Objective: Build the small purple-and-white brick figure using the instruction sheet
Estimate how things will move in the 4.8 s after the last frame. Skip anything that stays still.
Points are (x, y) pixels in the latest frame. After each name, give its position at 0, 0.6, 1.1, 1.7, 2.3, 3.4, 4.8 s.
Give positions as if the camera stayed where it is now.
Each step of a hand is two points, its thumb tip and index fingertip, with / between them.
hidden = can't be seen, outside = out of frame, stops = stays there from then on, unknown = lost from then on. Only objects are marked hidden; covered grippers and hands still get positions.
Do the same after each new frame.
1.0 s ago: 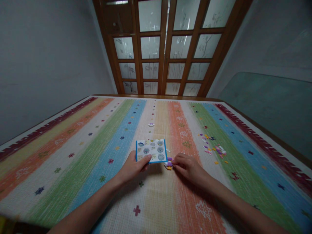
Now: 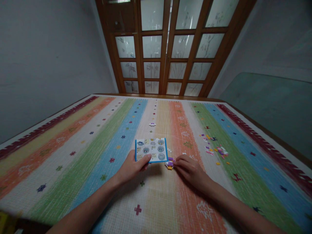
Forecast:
blue-edged instruction sheet: (152, 150) (140, 162) (140, 168) (140, 166) (140, 166) (140, 166) (161, 168)
left hand: (152, 155)/(145, 165) (141, 165)/(133, 177) (134, 173)/(120, 180) (168, 155)/(170, 154) (167, 161)/(169, 162) (168, 163)/(168, 166) (163, 159)/(161, 156)
right hand: (176, 166)/(171, 167) (172, 153)/(170, 154) (171, 152)/(170, 156) (169, 154)/(167, 158) (172, 166)/(170, 164) (171, 166)/(169, 166) (171, 161)/(172, 170)

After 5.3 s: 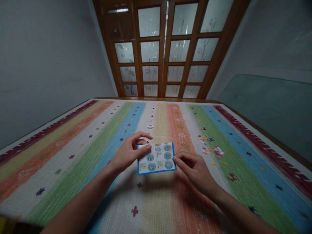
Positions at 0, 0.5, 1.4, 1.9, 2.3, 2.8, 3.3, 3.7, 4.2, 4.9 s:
blue-edged instruction sheet: (156, 159) (158, 156) (141, 160) (136, 165) (137, 159) (141, 156) (143, 158) (140, 179) (147, 185) (147, 185)
small purple brick: (155, 150) (155, 150) (155, 150) (155, 150) (155, 150) (161, 153) (168, 157) (174, 160) (170, 166) (163, 175)
left hand: (153, 147)/(151, 141) (156, 161)/(150, 168) (142, 162)/(136, 167) (136, 168)/(128, 173) (137, 162)/(132, 166) (141, 159)/(136, 161) (141, 161)/(135, 166) (140, 180)/(134, 182) (167, 183)/(164, 182) (166, 176)/(163, 176)
right hand: (173, 158)/(174, 168) (176, 159)/(177, 170) (181, 153)/(179, 155) (171, 149)/(168, 150) (160, 150)/(158, 148) (159, 149)/(157, 153) (162, 151)/(160, 154) (178, 159)/(176, 162) (168, 187)/(160, 190) (176, 181)/(171, 182)

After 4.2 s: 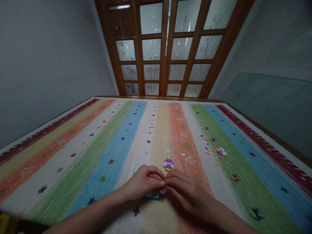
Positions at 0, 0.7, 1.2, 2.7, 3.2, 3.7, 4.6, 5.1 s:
small purple brick: (172, 166) (165, 176) (163, 160) (165, 161) (164, 161) (164, 160) (165, 160) hidden
left hand: (170, 184)/(166, 182) (169, 177)/(165, 176) (164, 160)/(166, 161) (163, 162)/(165, 164) (162, 163)/(164, 168) stops
right hand: (170, 188)/(162, 190) (178, 181)/(173, 182) (185, 177)/(182, 181) (186, 177)/(181, 181) (186, 177)/(181, 180) (180, 164)/(178, 167) (176, 165)/(172, 166) (177, 165)/(172, 168)

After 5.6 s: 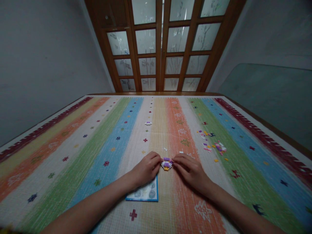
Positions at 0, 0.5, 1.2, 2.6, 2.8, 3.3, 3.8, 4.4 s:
blue-edged instruction sheet: (144, 190) (144, 190) (144, 188) (155, 168) stops
left hand: (160, 164)/(164, 165) (159, 165)/(165, 166) (145, 186)/(145, 176) (162, 156)/(156, 162) (161, 155)/(157, 161) stops
right hand: (175, 165)/(171, 163) (177, 167)/(168, 164) (184, 163)/(176, 156) (173, 171)/(173, 183) stops

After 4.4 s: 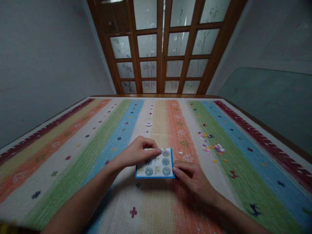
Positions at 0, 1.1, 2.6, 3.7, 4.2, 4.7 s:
blue-edged instruction sheet: (155, 164) (136, 166) (131, 162) stops
left hand: (161, 152)/(157, 159) (143, 155)/(141, 155) (168, 170)/(172, 165) (165, 168)/(170, 163) (160, 161)/(163, 161) (161, 161)/(163, 164)
right hand: (172, 169)/(172, 182) (173, 164)/(169, 165) (175, 168)/(169, 166) (179, 165)/(175, 166) (171, 167)/(167, 162) (166, 168)/(161, 165)

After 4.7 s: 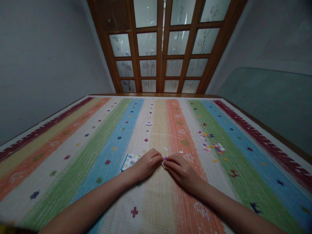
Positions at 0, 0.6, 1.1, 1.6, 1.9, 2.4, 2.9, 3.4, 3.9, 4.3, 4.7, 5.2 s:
left hand: (162, 161)/(163, 163) (162, 160)/(164, 162) (161, 160)/(162, 163) (162, 161)/(164, 164) (162, 161)/(164, 164) (163, 161)/(164, 153) (169, 168)/(169, 154) (167, 170)/(171, 162) (168, 169)/(171, 165) (168, 169)/(172, 161) (167, 166)/(168, 154) (162, 169)/(163, 158)
right hand: (167, 168)/(162, 165) (167, 168)/(162, 165) (167, 168)/(161, 165) (167, 168)/(162, 165) (167, 168)/(162, 165) (169, 165)/(165, 163) (172, 160)/(169, 159) (170, 161)/(167, 163) (170, 162)/(166, 165) (171, 160)/(167, 165) (174, 155)/(171, 159) (187, 166)/(187, 171)

